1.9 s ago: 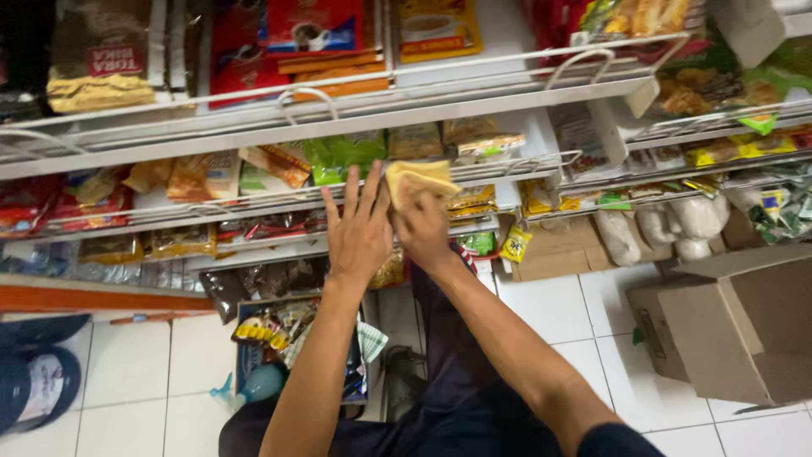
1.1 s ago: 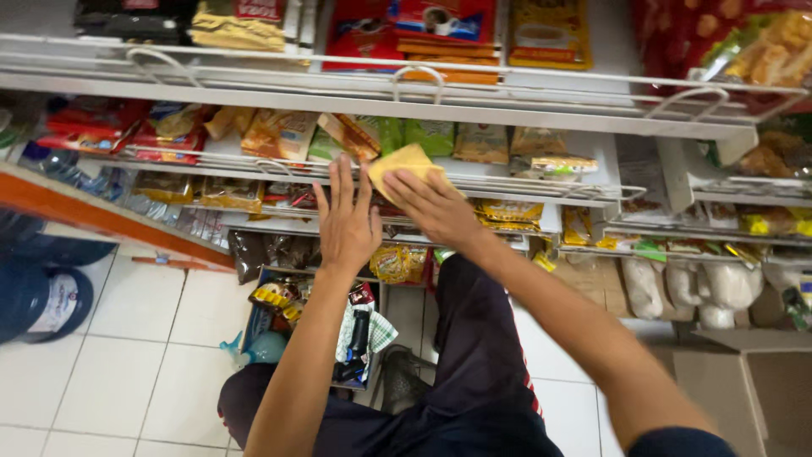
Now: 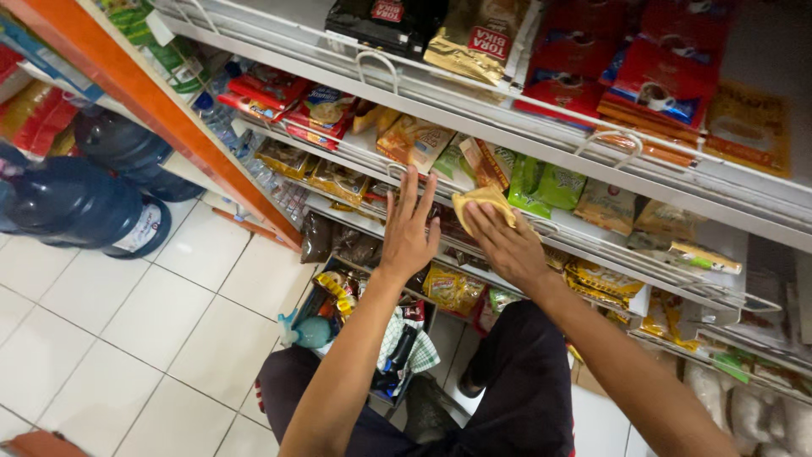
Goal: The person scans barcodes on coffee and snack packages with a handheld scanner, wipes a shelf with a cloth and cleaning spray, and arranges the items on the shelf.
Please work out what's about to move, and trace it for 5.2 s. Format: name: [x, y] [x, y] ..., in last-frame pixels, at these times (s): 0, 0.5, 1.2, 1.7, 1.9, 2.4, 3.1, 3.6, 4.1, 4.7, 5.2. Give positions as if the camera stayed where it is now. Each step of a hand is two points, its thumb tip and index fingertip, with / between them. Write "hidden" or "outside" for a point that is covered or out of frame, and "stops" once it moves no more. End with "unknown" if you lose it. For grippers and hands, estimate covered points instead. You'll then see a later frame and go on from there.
yellow cleaning cloth: [485, 207] [471, 201] [454, 194] [447, 185] [407, 179] [386, 184] [367, 164] [355, 179] [309, 162] [252, 161] [270, 136]
left hand: [435, 220]/[427, 175] [433, 213]/[428, 177] [426, 205]/[418, 166] [408, 197]/[396, 169] [397, 192]/[384, 181] [378, 167]/[360, 158] [374, 159]/[347, 161] [400, 185]/[366, 161] [328, 145]/[306, 138] [262, 157]/[264, 148] [302, 141]/[267, 119]
right hand: [484, 239]/[467, 212] [463, 234]/[441, 205] [462, 233]/[440, 201] [453, 219]/[430, 192] [414, 218]/[393, 191] [399, 187]/[396, 168] [401, 196]/[388, 158] [380, 181]/[373, 173] [344, 169]/[328, 146] [334, 169]/[328, 155] [329, 170]/[323, 160]

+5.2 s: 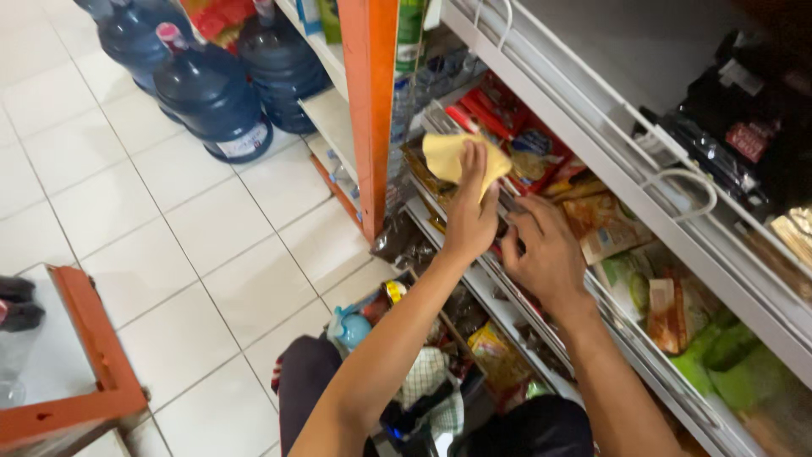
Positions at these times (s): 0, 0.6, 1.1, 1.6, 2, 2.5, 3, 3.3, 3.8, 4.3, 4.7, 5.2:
yellow cleaning cloth: [462, 159] [453, 169] [430, 144] [480, 199] [515, 240] [495, 226] [430, 150] [450, 176] [448, 226] [330, 331] [300, 334] [298, 324]
teal spray bottle: [350, 329] [350, 329] [350, 329] [350, 329] [350, 329] [350, 329] [350, 329] [350, 329] [350, 329] [350, 329] [352, 322] [372, 334]
left hand: [490, 180]/[471, 142] [480, 190]/[458, 154] [466, 152]/[438, 120] [516, 226]/[495, 184] [550, 272]/[533, 226] [496, 231]/[492, 209] [469, 153]/[436, 128] [474, 194]/[458, 157] [443, 229]/[444, 224] [317, 333]/[322, 326] [291, 339]/[295, 329] [272, 336]/[280, 321]
right hand: [509, 230]/[511, 217] [498, 221]/[496, 211] [493, 216]/[490, 204] [526, 254]/[519, 221] [561, 294]/[555, 264] [531, 281]/[528, 254] [500, 250]/[489, 212] [504, 245]/[496, 225] [475, 252]/[474, 237] [364, 340]/[372, 300] [348, 341]/[353, 313] [367, 319]/[370, 318]

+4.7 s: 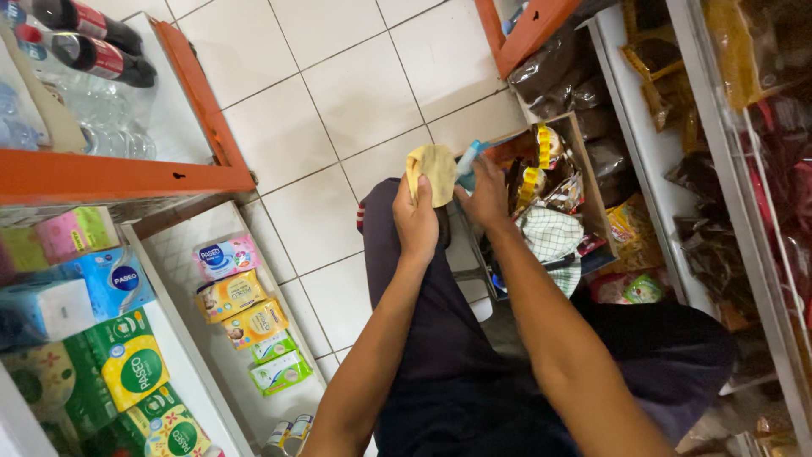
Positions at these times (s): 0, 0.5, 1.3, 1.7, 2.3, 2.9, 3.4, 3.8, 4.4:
yellow cleaning cloth: [431, 174] [432, 161] [490, 162] [488, 165] [481, 166] [486, 163] [480, 156] [458, 153] [696, 17]
teal spray bottle: [467, 170] [504, 193] [519, 269] [525, 274] [528, 271] [528, 276] [524, 259] [502, 201] outside
left hand: [422, 177]/[423, 165] [402, 168]/[409, 151] [457, 167]/[474, 156] [454, 163]/[473, 152] [436, 158]/[461, 148] [449, 158]/[470, 148] [454, 157]/[466, 149] [433, 155]/[446, 142] [700, 16]/[697, 7]
right hand: [456, 190]/[471, 160] [504, 176]/[505, 175] [494, 214]/[496, 217] [497, 217]/[500, 224] [508, 213]/[509, 206] [498, 225]/[499, 224] [504, 210]/[506, 206] [487, 186]/[497, 173] [757, 182]/[774, 164]

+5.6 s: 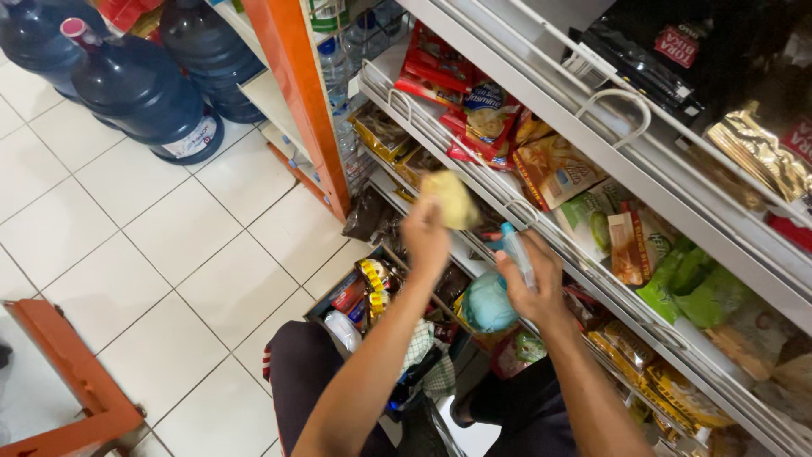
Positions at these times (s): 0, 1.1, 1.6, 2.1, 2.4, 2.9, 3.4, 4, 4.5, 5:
yellow cleaning cloth: [448, 199] [463, 212] [556, 271] [610, 325] [647, 356] [702, 403] [739, 430] [780, 453] [775, 455] [535, 381]
teal spray bottle: [496, 287] [578, 352] [614, 384] [650, 437] [666, 455] outside outside outside outside [595, 435]
left hand: [439, 195]/[441, 188] [455, 212]/[454, 200] [582, 277]/[566, 259] [624, 324]/[609, 311] [665, 362]/[649, 347] [687, 406]/[704, 386] [709, 423]/[757, 433] [753, 450]/outside outside [515, 368]/[515, 357]
right hand: [502, 251]/[497, 237] [590, 317]/[587, 299] [634, 354]/[632, 335] [670, 406]/[670, 393] [687, 427]/[689, 419] outside outside outside outside [602, 414]/[618, 398]

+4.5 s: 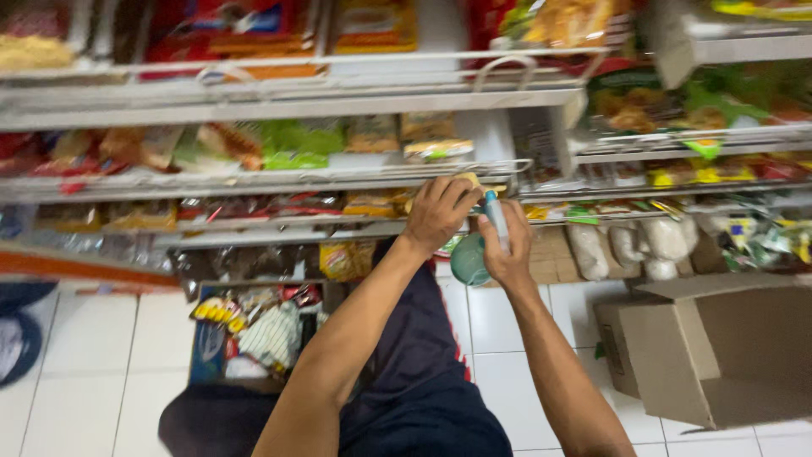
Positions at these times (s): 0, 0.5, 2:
yellow cleaning cloth: [466, 185] [327, 285] [251, 367]
teal spray bottle: [477, 246] [372, 283] [221, 347]
left hand: [471, 206]/[480, 190] [308, 290]/[298, 284] [227, 355]/[228, 356]
right hand: [485, 217]/[486, 203] [362, 266]/[365, 246] [236, 349]/[224, 339]

